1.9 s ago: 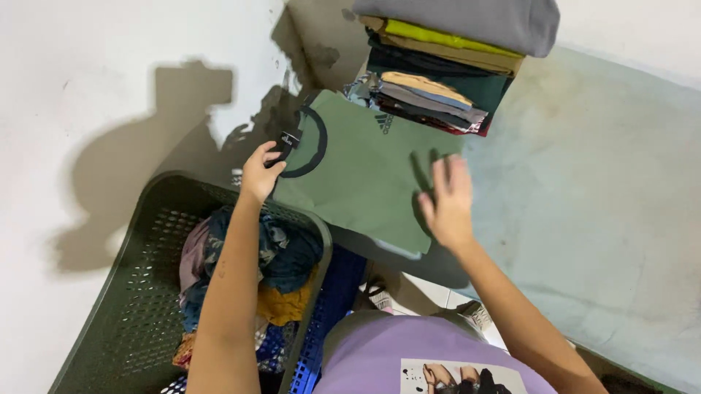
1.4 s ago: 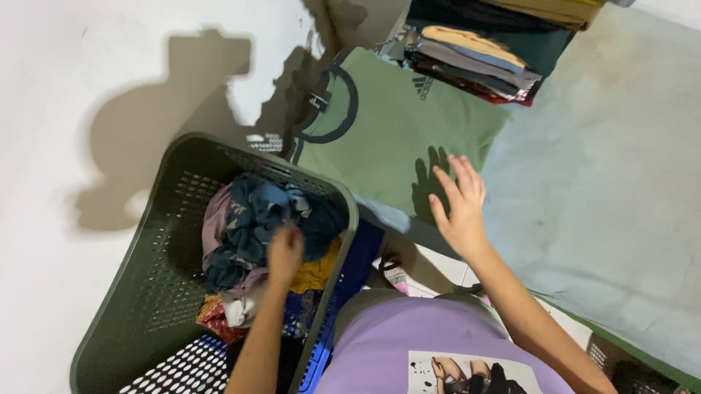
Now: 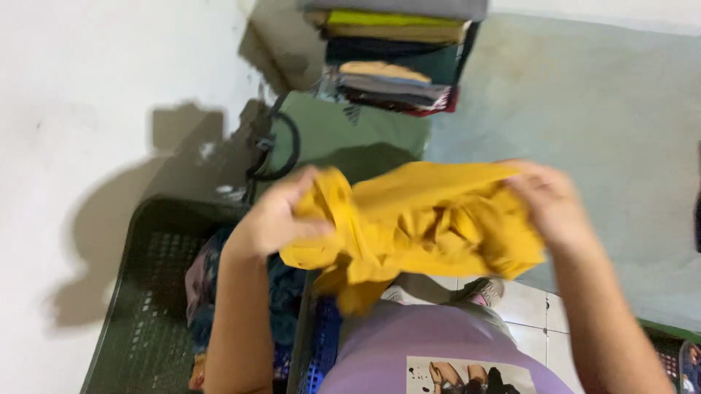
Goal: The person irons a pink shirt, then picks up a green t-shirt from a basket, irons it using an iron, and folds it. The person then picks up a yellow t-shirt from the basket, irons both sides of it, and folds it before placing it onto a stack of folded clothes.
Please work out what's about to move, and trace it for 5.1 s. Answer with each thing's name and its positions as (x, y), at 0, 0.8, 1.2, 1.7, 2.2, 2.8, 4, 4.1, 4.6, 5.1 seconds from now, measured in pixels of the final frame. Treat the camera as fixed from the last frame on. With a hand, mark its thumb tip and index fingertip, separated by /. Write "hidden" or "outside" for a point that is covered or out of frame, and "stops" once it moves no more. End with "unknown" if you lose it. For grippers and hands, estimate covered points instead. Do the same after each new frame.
yellow MANGO t-shirt: (414, 224) outside outside outside (640, 151) (675, 152) outside outside (636, 162) (630, 171)
left hand: (329, 224)/(342, 188) (494, 174)/(515, 157) outside (692, 260)/(698, 227) (565, 257)/(567, 231) (574, 231)/(565, 208) (600, 10)/outside outside (518, 214)/(523, 178) (476, 232)/(503, 206)
right hand: (511, 182)/(498, 177) outside outside outside (633, 272)/(649, 254) outside outside outside outside outside

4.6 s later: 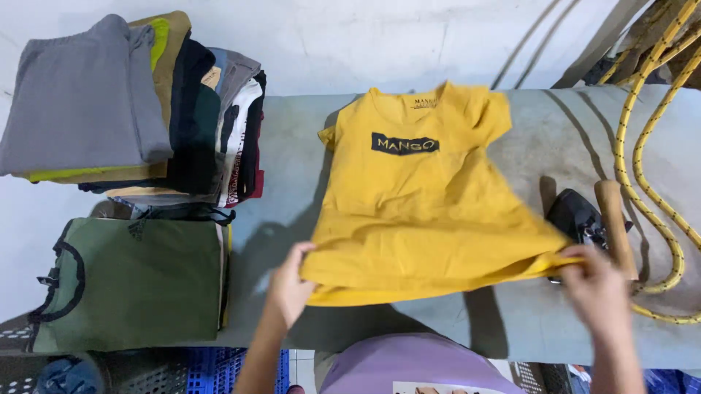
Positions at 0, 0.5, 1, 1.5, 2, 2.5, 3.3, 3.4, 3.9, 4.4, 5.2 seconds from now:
yellow MANGO t-shirt: (416, 202) (421, 208) (422, 251) (420, 246) (411, 198) (401, 195) (408, 212) (410, 220) (409, 225) (418, 228) (442, 267)
left hand: (317, 277)/(314, 244) (293, 300)/(311, 270) (322, 227)/(330, 230) (318, 157)/(322, 156) (263, 117)/(265, 108) (359, 272)/(352, 257) (309, 311)/(308, 306) (313, 322)/(311, 316) (322, 214)/(319, 217) (295, 212)/(311, 205) (289, 219)/(300, 210)
right hand: (570, 269)/(570, 259) (578, 283)/(581, 283) (525, 222)/(515, 221) (531, 163)/(538, 160) (590, 115)/(595, 108) (461, 276)/(462, 258) (538, 311)/(528, 303) (528, 323)/(518, 313) (486, 214)/(495, 213) (560, 200)/(552, 196) (612, 247)/(595, 216)

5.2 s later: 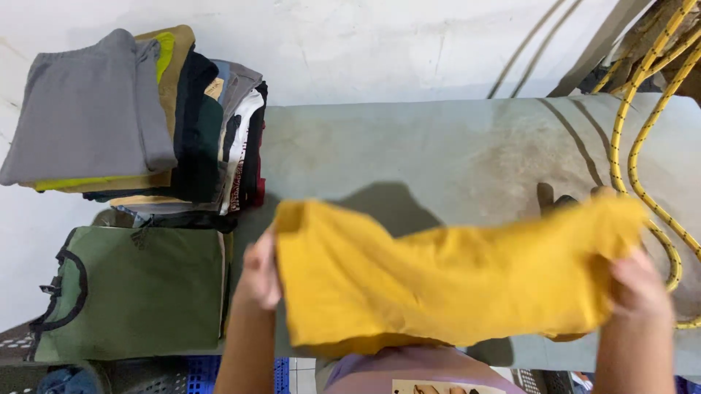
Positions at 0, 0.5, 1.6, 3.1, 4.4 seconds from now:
yellow MANGO t-shirt: (444, 279) (437, 135) (413, 239) (398, 233) (404, 234)
black iron with wooden handle: (575, 200) (575, 200) (577, 243) (468, 288) (339, 175)
left hand: (290, 233)/(300, 222) (267, 164)/(274, 152) (312, 256)/(315, 267) (324, 304)/(319, 304) (323, 331)/(324, 323)
right hand: (616, 260)/(597, 227) (607, 139)/(592, 128) (598, 250)/(619, 244) (487, 294)/(489, 284) (331, 161)/(340, 167)

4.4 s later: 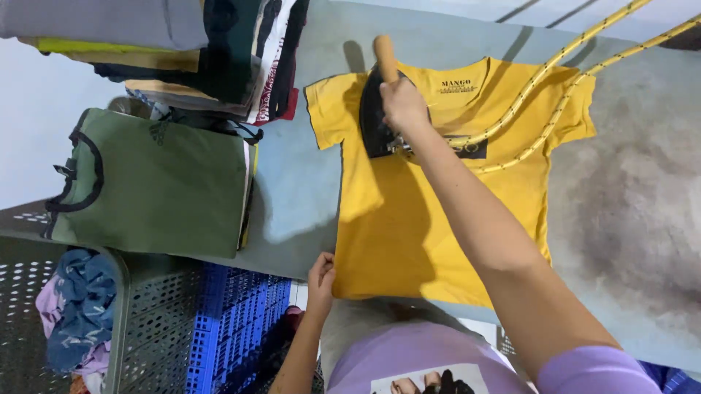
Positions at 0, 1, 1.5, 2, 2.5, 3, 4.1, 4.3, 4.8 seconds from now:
yellow MANGO t-shirt: (438, 192) (438, 192) (448, 187) (447, 151) (447, 151) (443, 155) (489, 170) (554, 211) (515, 240)
black iron with wooden handle: (386, 109) (615, 245) (632, 244) (617, 247) (488, 196) (424, 197) outside stops
left hand: (334, 271)/(336, 263) (322, 248)/(336, 256) (345, 157)/(348, 160) (368, 201)/(368, 182) (353, 220)/(340, 206) (327, 239)/(318, 236) (483, 256)/(486, 247) (432, 149)/(425, 133) (303, 147)/(316, 126)
right hand: (381, 91)/(388, 101) (649, 234)/(673, 224) (553, 161)/(558, 160) (645, 233)/(679, 222) (504, 208)/(510, 191) (420, 198)/(426, 173) (602, 277)/(584, 261) outside/(699, 328) outside

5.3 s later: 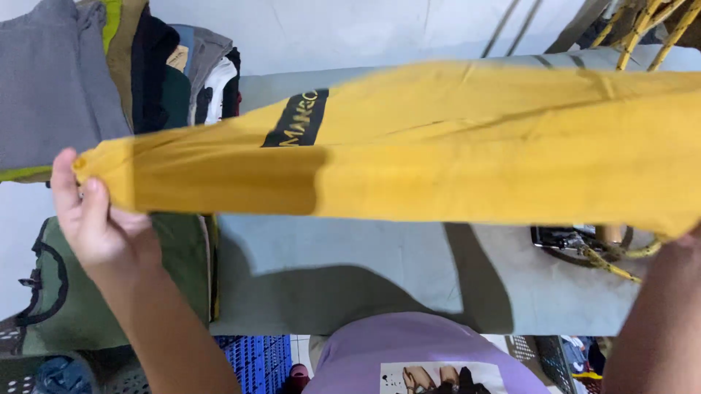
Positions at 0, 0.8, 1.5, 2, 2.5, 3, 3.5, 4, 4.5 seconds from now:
yellow MANGO t-shirt: (416, 153) (413, 233) (404, 231) (412, 226) (378, 52) (397, 176) (414, 197) (420, 205) (412, 215)
black iron with wooden handle: (572, 236) (570, 202) (592, 183) stops
left hand: (106, 184)/(85, 157) (257, 223)/(254, 222) (276, 188)/(276, 188) (238, 169)/(226, 141) (125, 53)/(82, 5) (255, 237)/(249, 221) (275, 266)/(267, 263) (320, 242)/(313, 219) (294, 174)/(284, 174)
right hand: (670, 148)/(645, 140) (596, 213)/(622, 187) (512, 188)/(526, 182) (614, 148)/(624, 139) (657, 94)/(680, 78) (535, 238)/(547, 218) (565, 267)/(580, 251) (506, 237)/(524, 211) (495, 166)/(506, 141)

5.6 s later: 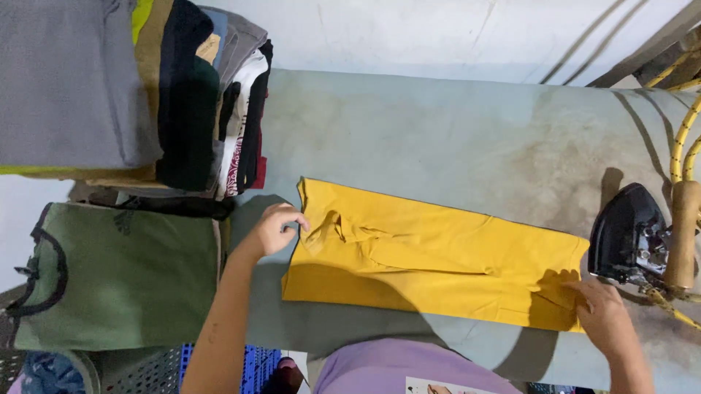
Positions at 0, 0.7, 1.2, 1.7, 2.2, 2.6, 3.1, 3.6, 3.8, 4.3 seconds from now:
yellow MANGO t-shirt: (433, 257) (438, 253) (438, 251) (434, 249) (378, 244) (366, 239) (383, 233) (417, 233) stops
black iron with wooden handle: (641, 236) (641, 236) (641, 236) (641, 236) (641, 236) (641, 236) (641, 236) (641, 236) (659, 229) (550, 262)
left hand: (293, 224)/(305, 221) (337, 203)/(328, 188) (356, 243)/(352, 236) (346, 272)/(346, 258) (321, 224)/(335, 213) (303, 216)/(292, 195) (360, 189)/(373, 173) (340, 242)/(346, 231) (369, 273)/(364, 273) (371, 283)/(361, 274)
right hand: (583, 302)/(574, 281) (553, 278)/(587, 283) (558, 274)/(586, 281) (546, 249)/(557, 240) (413, 248)/(415, 221) (427, 256)/(434, 238) (401, 317)/(357, 288) (546, 252)/(552, 238) (670, 228)/outside (556, 262)/(556, 255)

